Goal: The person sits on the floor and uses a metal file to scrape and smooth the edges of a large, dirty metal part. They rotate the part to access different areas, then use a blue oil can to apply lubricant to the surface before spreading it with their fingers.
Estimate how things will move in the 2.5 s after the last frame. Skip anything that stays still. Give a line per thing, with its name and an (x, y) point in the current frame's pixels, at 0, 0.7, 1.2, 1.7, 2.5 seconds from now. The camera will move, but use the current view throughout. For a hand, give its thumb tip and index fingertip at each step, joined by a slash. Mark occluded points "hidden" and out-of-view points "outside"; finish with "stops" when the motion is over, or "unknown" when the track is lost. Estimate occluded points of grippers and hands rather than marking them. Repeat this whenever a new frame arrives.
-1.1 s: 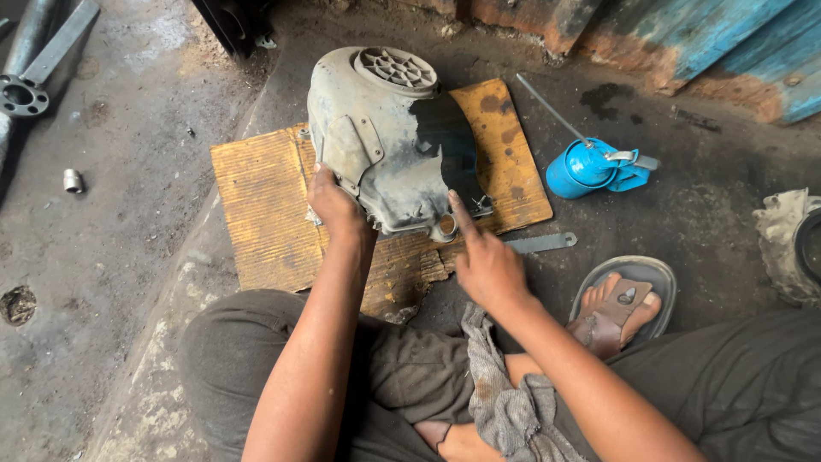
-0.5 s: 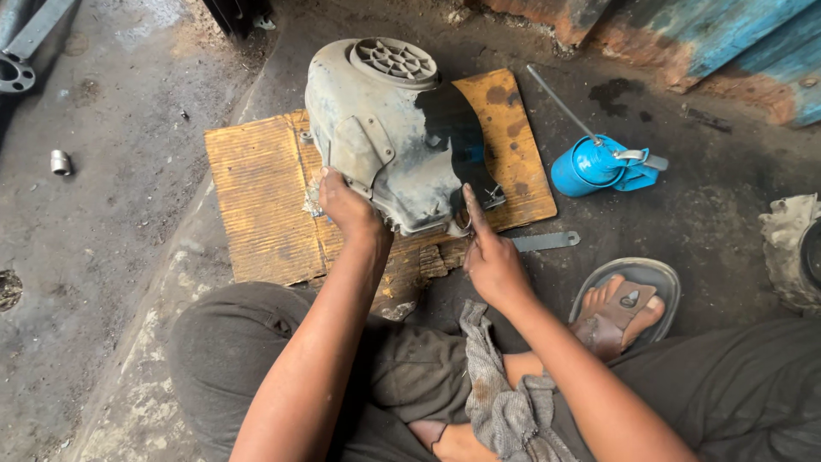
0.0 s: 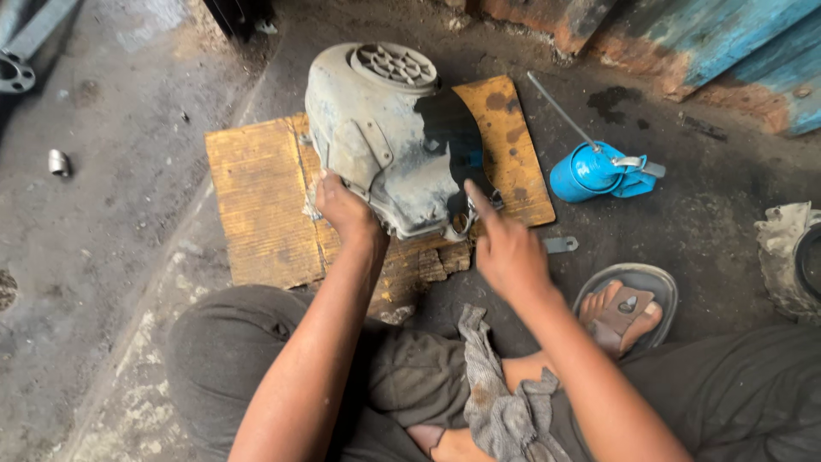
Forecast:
dirty gray engine fan cover: (391, 139) (392, 138) (357, 125) (379, 140) (375, 139)
left hand: (327, 173)/(348, 168) (292, 123)/(328, 145) (277, 170)/(309, 146) (295, 170)/(324, 159) (294, 168)/(326, 162)
right hand: (487, 242)/(474, 182) (507, 235)/(494, 174) (480, 231)/(476, 165) (467, 246)/(443, 193) (452, 201)/(476, 166)

